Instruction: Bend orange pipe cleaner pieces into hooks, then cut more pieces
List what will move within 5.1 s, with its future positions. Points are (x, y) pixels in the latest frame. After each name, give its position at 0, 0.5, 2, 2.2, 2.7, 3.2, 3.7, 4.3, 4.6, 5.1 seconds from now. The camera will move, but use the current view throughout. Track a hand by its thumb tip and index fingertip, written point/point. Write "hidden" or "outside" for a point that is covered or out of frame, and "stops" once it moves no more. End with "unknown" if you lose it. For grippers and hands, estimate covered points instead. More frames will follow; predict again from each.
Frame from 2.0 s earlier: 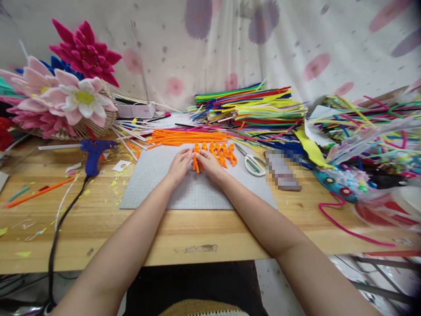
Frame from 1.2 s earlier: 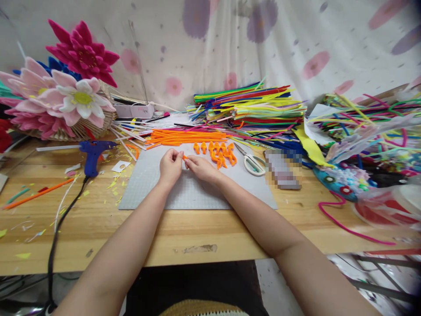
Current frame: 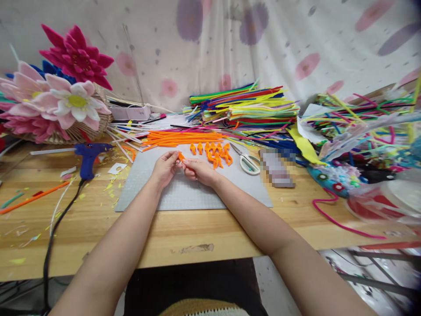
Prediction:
folded orange pipe cleaner piece: (182, 158) (184, 162) (179, 155) (180, 153) (189, 164) (190, 162) (190, 162) (189, 162) (190, 161) (190, 157)
left hand: (182, 152)/(180, 154) (185, 155)/(182, 158) (182, 152)/(183, 155) (187, 156)/(189, 158) (194, 164)/(195, 167) (195, 167)/(195, 167) (192, 165)/(190, 166) (193, 166)/(192, 168) (191, 162)/(191, 166) (192, 164)/(188, 165)
right hand: (183, 161)/(185, 167) (182, 159)/(184, 168) (182, 161)/(182, 169) (180, 162)/(183, 170) (187, 160)/(188, 162) (188, 160)/(189, 164) (189, 160)/(188, 159) stops

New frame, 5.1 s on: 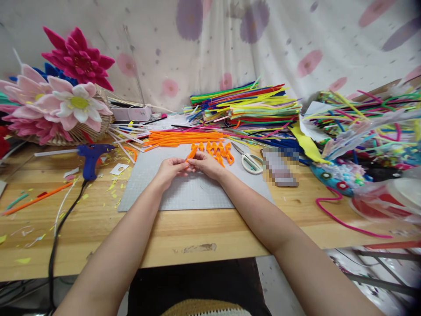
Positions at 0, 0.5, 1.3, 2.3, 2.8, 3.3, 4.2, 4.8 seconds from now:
folded orange pipe cleaner piece: (191, 157) (194, 157) (193, 158) (197, 156) (194, 161) (191, 161) (190, 164) (183, 167)
left hand: (193, 164)/(190, 164) (193, 165)/(187, 157) (190, 159)/(182, 155) (188, 159)/(191, 160) (190, 162)/(193, 163) (192, 158)/(192, 161) (194, 164)/(189, 163) (187, 166)/(184, 168)
right hand: (186, 161)/(188, 160) (188, 157)/(193, 159) (190, 160)/(194, 161) (189, 157)/(197, 158) (192, 163)/(197, 166) (193, 159)/(193, 163) (194, 162)/(196, 165) (191, 169)/(188, 173)

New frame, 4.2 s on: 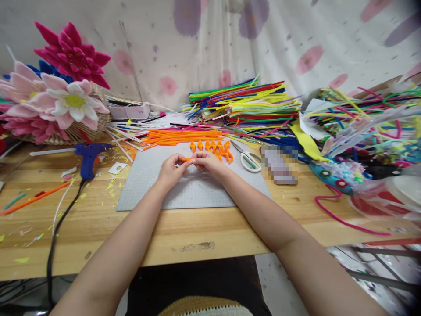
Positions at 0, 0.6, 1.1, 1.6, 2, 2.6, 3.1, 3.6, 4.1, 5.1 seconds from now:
folded orange pipe cleaner piece: (189, 162) (182, 166) (189, 162) (184, 165) (190, 164) (189, 166) (189, 165) (189, 168) (190, 171) (187, 153)
left hand: (192, 162)/(188, 162) (185, 165)/(183, 167) (189, 162)/(189, 161) (190, 170)/(187, 169) (191, 166)/(190, 165) (191, 167)/(186, 167) (192, 165)/(190, 166) (193, 168)/(190, 170) (193, 169)/(192, 172) (193, 162)/(190, 161)
right hand: (192, 161)/(194, 163) (189, 167)/(187, 172) (190, 161)/(193, 165) (192, 166)/(191, 170) (193, 164)/(195, 165) (191, 166)/(192, 170) (192, 165)/(193, 168) (193, 167)/(191, 170) (192, 167)/(193, 169) (187, 156)/(187, 159)

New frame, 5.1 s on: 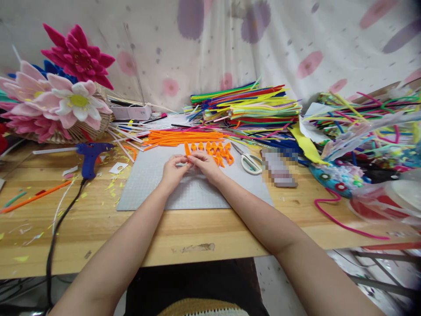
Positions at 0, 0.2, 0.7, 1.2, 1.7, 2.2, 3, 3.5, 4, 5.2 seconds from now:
folded orange pipe cleaner piece: (188, 154) (192, 153) (184, 160) (184, 160) (184, 160) (184, 159) (181, 158) (182, 161) stops
left hand: (194, 163)/(191, 162) (188, 159)/(186, 158) (190, 162)/(185, 160) (189, 161)/(187, 158) (187, 162)/(185, 158) (188, 160)/(184, 157) (186, 155)/(182, 157) (189, 159)/(186, 162) (189, 156)/(187, 162) (191, 156)/(192, 161)
right hand: (188, 157)/(188, 160) (190, 158)/(191, 163) (187, 165)/(187, 167) (188, 164)/(187, 167) (189, 163)/(188, 165) (188, 163)/(187, 167) (185, 162)/(186, 168) (183, 166)/(185, 172) stops

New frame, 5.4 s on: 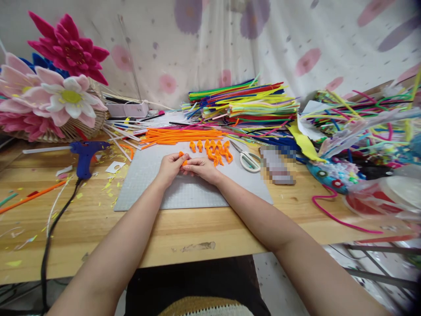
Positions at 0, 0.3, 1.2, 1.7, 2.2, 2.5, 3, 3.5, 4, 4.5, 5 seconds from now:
folded orange pipe cleaner piece: (183, 159) (185, 158) (197, 153) (195, 152) (193, 151) (194, 151) (180, 155) (181, 156) (178, 159) (178, 161) (183, 163)
left hand: (191, 155)/(190, 161) (184, 150)/(183, 161) (193, 162)/(192, 165) (194, 161)/(191, 166) (195, 156)/(191, 162) (195, 155)/(192, 161) (177, 151)/(174, 158) (186, 155)/(181, 160) (186, 156)/(182, 161) (182, 153)/(180, 160) (187, 156)/(184, 161)
right hand: (182, 167)/(184, 173) (188, 163)/(190, 167) (189, 157)/(196, 157) (190, 158)/(196, 152) (187, 156)/(190, 149) (187, 154)/(190, 149) (184, 156)/(185, 161) (182, 165)/(184, 166) (180, 168)/(182, 169) (181, 171)/(181, 169) (194, 166)/(193, 163)

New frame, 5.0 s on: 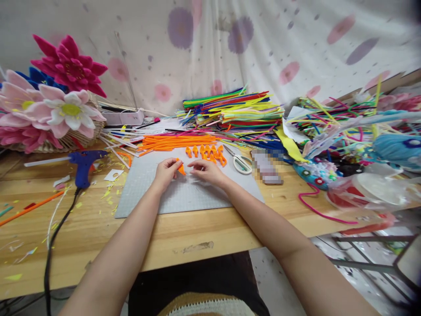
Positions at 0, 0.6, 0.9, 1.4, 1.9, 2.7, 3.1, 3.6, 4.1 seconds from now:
folded orange pipe cleaner piece: (181, 169) (202, 162) (200, 163) (197, 165) stops
left hand: (184, 162)/(181, 167) (203, 158)/(203, 154) (203, 162)/(202, 160) (195, 159)/(192, 153) (194, 159)/(192, 153) stops
right hand: (192, 171)/(190, 168) (221, 159)/(219, 152) (219, 160)/(219, 152) (228, 158)/(222, 151) (226, 159)/(224, 151) (226, 159)/(224, 150) (228, 158)/(228, 148) (221, 160)/(221, 153) (210, 162)/(211, 154)

